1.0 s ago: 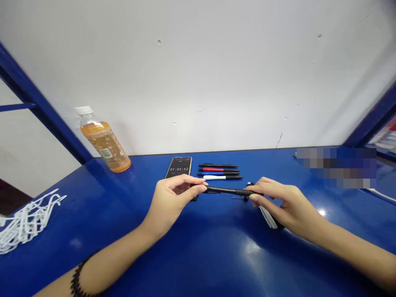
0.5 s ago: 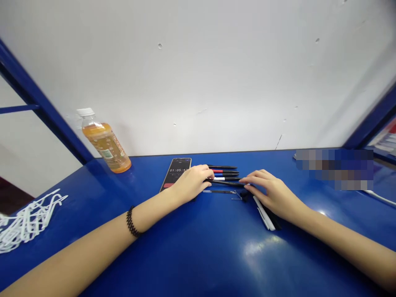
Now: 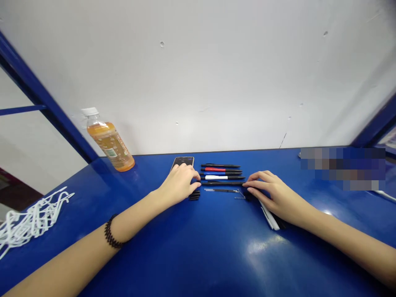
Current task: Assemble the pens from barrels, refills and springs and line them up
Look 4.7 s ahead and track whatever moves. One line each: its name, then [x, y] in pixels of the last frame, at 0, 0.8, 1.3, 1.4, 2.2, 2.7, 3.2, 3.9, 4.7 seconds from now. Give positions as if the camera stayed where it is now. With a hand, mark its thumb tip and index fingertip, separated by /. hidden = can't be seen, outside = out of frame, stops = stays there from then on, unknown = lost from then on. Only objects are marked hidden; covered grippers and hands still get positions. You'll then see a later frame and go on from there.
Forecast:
black pen barrel: hidden [263, 195] [268, 195] [272, 191] [242, 216] [241, 214] [243, 207] [239, 215] [261, 196]
left hand: [200, 183]/[200, 183] [201, 185]/[201, 190] [193, 191]/[196, 194] [193, 193]/[194, 196] [214, 193]/[220, 188] [224, 211]/[236, 197] [202, 186]/[200, 191] [222, 188]/[221, 194] [221, 189]/[219, 190]
right hand: [250, 189]/[242, 189] [263, 195]/[258, 186] [264, 192]/[260, 188] [263, 184]/[259, 178] [244, 221]/[231, 206] [244, 218]/[231, 204] [247, 213]/[236, 199] [241, 220]/[229, 205] [256, 188]/[251, 176]

